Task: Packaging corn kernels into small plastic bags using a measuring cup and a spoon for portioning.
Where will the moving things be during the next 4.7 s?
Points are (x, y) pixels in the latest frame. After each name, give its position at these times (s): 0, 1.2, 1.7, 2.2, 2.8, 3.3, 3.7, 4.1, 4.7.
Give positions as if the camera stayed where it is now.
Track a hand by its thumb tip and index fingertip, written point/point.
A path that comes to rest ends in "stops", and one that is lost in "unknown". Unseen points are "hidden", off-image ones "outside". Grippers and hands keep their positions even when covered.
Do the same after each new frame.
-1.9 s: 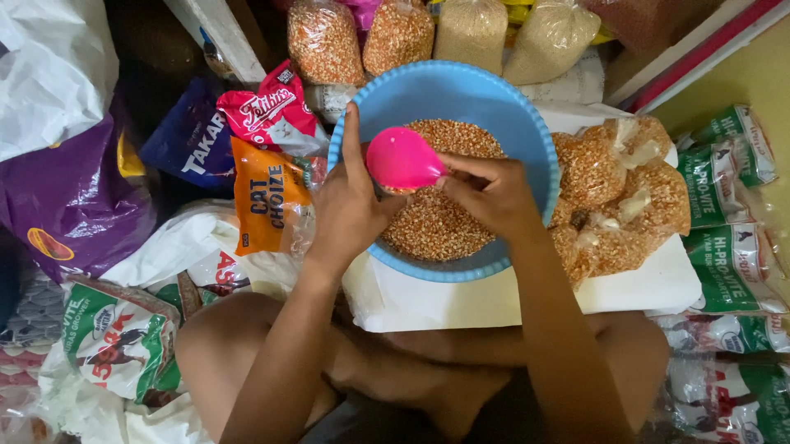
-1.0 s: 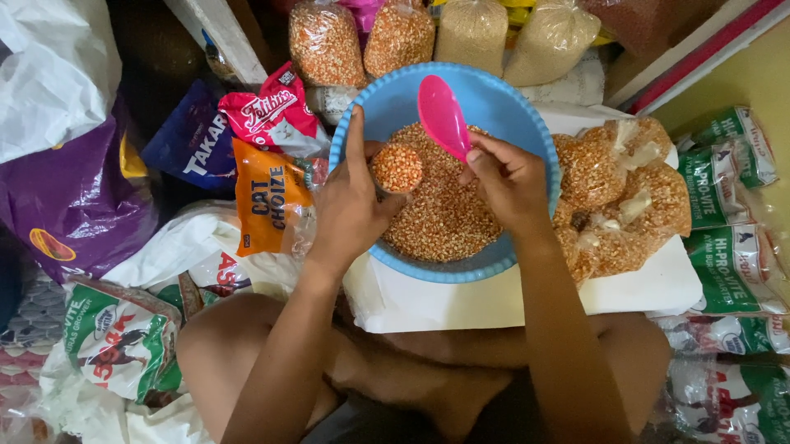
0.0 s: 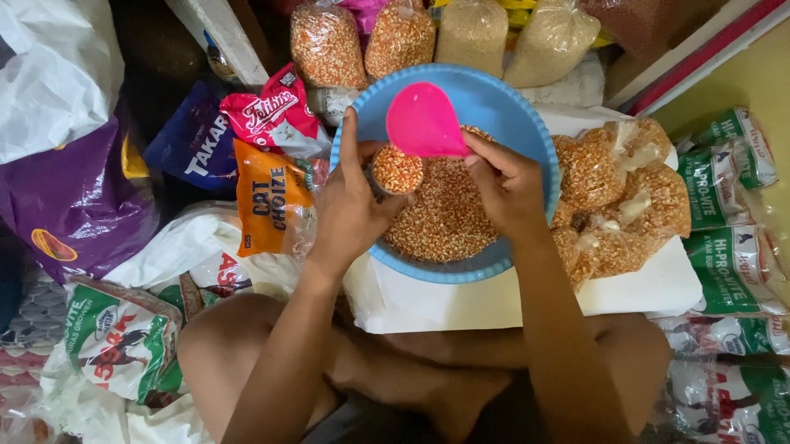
pink plastic spoon: (438, 131) (420, 160) (438, 164) (425, 165) (444, 162) (441, 127) (435, 126) (415, 154) (429, 142)
small clear measuring cup: (396, 170) (388, 183) (382, 170) (380, 177) (387, 165) (391, 169) (391, 169) (389, 174) (395, 166)
right hand: (472, 160)/(465, 133) (462, 166)/(442, 158) (482, 152)/(467, 134) (462, 158)/(460, 143) (464, 182)/(463, 167) (468, 156)/(466, 140) (465, 156)/(460, 138) (447, 163)/(434, 151) (462, 164)/(451, 146)

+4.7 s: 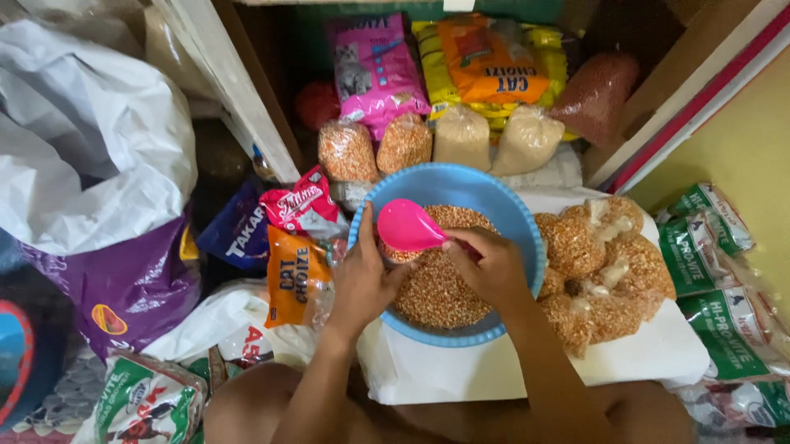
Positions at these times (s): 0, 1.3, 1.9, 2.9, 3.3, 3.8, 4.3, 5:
pink plastic spoon: (422, 229) (455, 216) (437, 229) (437, 229) (429, 237) (429, 234) (436, 234) (428, 232)
small clear measuring cup: (397, 249) (401, 227) (399, 237) (400, 240) (397, 249) (394, 247) (391, 240) (394, 246)
right hand: (450, 246)/(440, 232) (483, 244)/(477, 234) (479, 249)/(469, 243) (473, 248)/(465, 240) (467, 253)/(458, 243) (471, 255)/(464, 244) (477, 252)/(470, 247) (469, 255)/(461, 243)

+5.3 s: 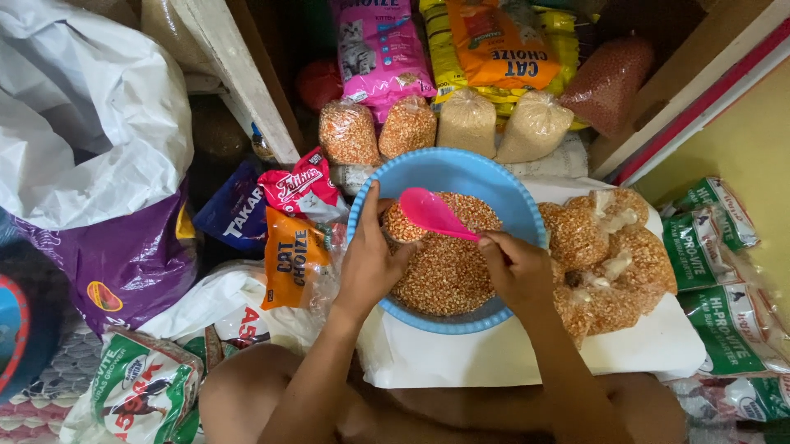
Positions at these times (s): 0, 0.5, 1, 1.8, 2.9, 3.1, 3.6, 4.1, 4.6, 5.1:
small clear measuring cup: (402, 226) (399, 232) (396, 233) (399, 235) (404, 227) (400, 234) (421, 249) (441, 260) (453, 255) (458, 250)
small clear plastic bag: hidden hidden hidden hidden hidden hidden hidden (334, 272) (355, 303) (351, 297)
left hand: (419, 244)/(370, 181) (419, 245)/(372, 182) (414, 241)/(371, 184) (418, 246)/(373, 184) (419, 246)/(375, 182) (418, 248)/(375, 182) (431, 276)/(383, 179) (330, 259)/(324, 247) (361, 292)/(343, 294) (336, 259)/(331, 252)
right hand: (486, 238)/(474, 234) (473, 239)/(467, 231) (486, 241)/(476, 232) (481, 244)/(471, 235) (487, 238)/(478, 227) (480, 243)/(472, 233) (434, 282)/(415, 220) (453, 284)/(432, 243) (456, 266)/(441, 238) (448, 290)/(455, 303)

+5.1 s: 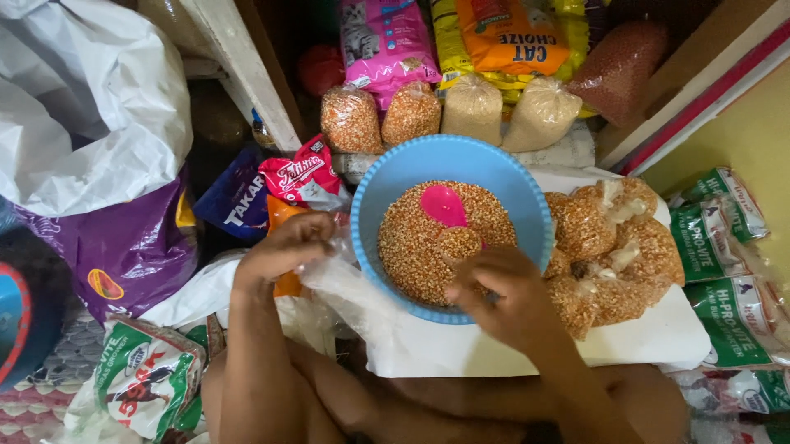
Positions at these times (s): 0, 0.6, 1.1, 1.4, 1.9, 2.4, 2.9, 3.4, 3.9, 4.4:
small clear plastic bag: (349, 290) (428, 201) (443, 230) (439, 224) (432, 210) (434, 220) (439, 224) (424, 238) (425, 239) (420, 235)
left hand: (334, 252)/(329, 244) (459, 261)/(428, 243) (451, 261)/(436, 244) (423, 237)/(429, 231) (432, 248)/(417, 241) (409, 238)/(407, 232) (424, 239)/(434, 237) (420, 228)/(416, 218) (395, 238)/(414, 251) (395, 237)/(415, 223)
right hand: (447, 286)/(454, 299) (448, 255)/(451, 236) (463, 247)/(457, 237) (446, 249)/(448, 257) (439, 250)/(449, 259) (458, 236)/(464, 226) (465, 227)/(473, 206) (459, 240)/(458, 225) (426, 249)/(424, 228) (444, 272)/(468, 230)

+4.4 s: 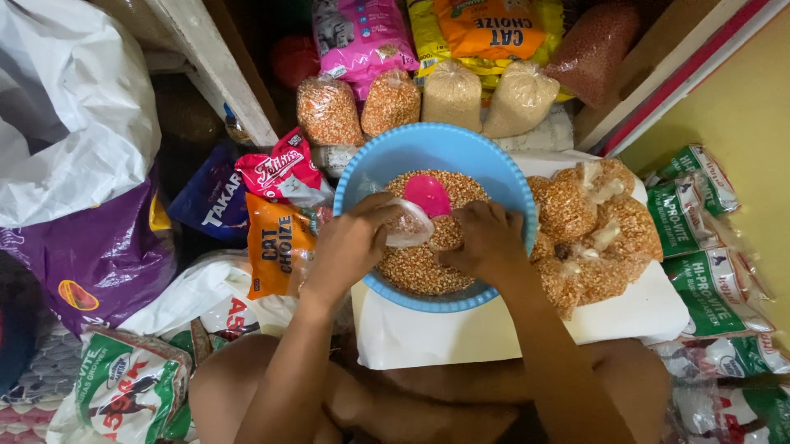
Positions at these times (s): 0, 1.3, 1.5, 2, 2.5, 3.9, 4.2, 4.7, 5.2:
pink plastic spoon: (430, 199) (430, 199) (430, 199) (430, 199) (430, 199) (456, 205) (457, 220) (476, 217) (461, 203)
small clear measuring cup: (446, 232) (420, 218) (419, 218) (412, 214) (422, 176) (395, 242) (391, 249) (412, 252) (405, 236)
small clear plastic bag: (405, 223) (393, 216) (390, 219) (389, 223) (393, 205) (395, 209) (394, 212) (394, 213) (389, 203)
left hand: (380, 227)/(399, 212) (400, 237)/(400, 198) (399, 244)/(401, 202) (387, 236)/(403, 198) (371, 217)/(384, 188) (400, 267)/(397, 211) (389, 276)/(396, 221) (417, 281)/(407, 209) (415, 260)/(396, 180)
right hand: (431, 259)/(453, 216) (414, 247)/(431, 192) (414, 246)/(423, 189) (416, 243)/(393, 194) (413, 199)/(413, 145) (489, 194)/(482, 190) (492, 221)/(486, 235) (503, 210)/(507, 223) (502, 208)/(487, 197)

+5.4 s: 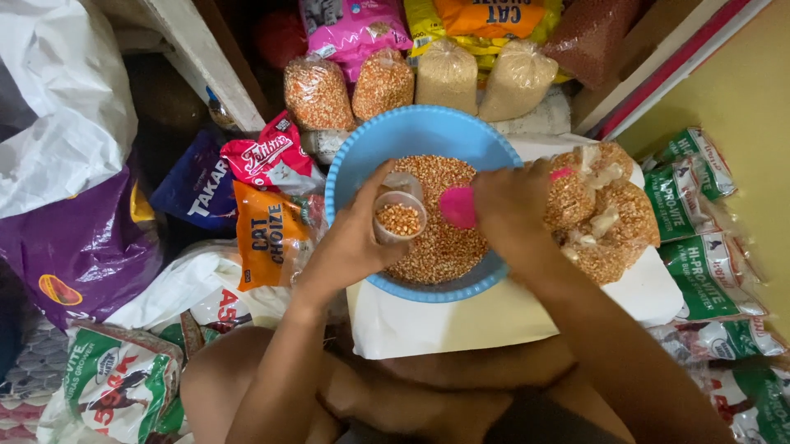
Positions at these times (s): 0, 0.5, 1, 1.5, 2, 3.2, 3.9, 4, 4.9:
pink plastic spoon: (467, 205) (472, 210) (443, 204) (448, 224) (471, 203) (455, 239) stops
small clear measuring cup: (399, 218) (395, 233) (429, 231) (414, 240) (418, 242) (433, 194) (419, 191) (423, 182) (430, 154)
small clear plastic bag: (401, 187) (394, 195) (389, 192) (391, 193) (387, 195) (388, 198) (396, 196) (395, 191) (390, 174)
left hand: (405, 249)/(388, 162) (405, 265)/(402, 181) (432, 265)/(423, 183) (416, 273)/(428, 193) (425, 271)/(424, 183) (436, 239)/(386, 151) (381, 207)/(397, 208) (383, 199)/(402, 192) (369, 181)/(379, 162)
right hand: (502, 198)/(488, 208) (491, 203)/(480, 201) (478, 201)/(469, 211) (471, 227)/(458, 221) (495, 195)/(489, 190) (465, 187)/(435, 168) (444, 183)/(430, 180) (448, 170)/(433, 166) (462, 145)/(446, 141)

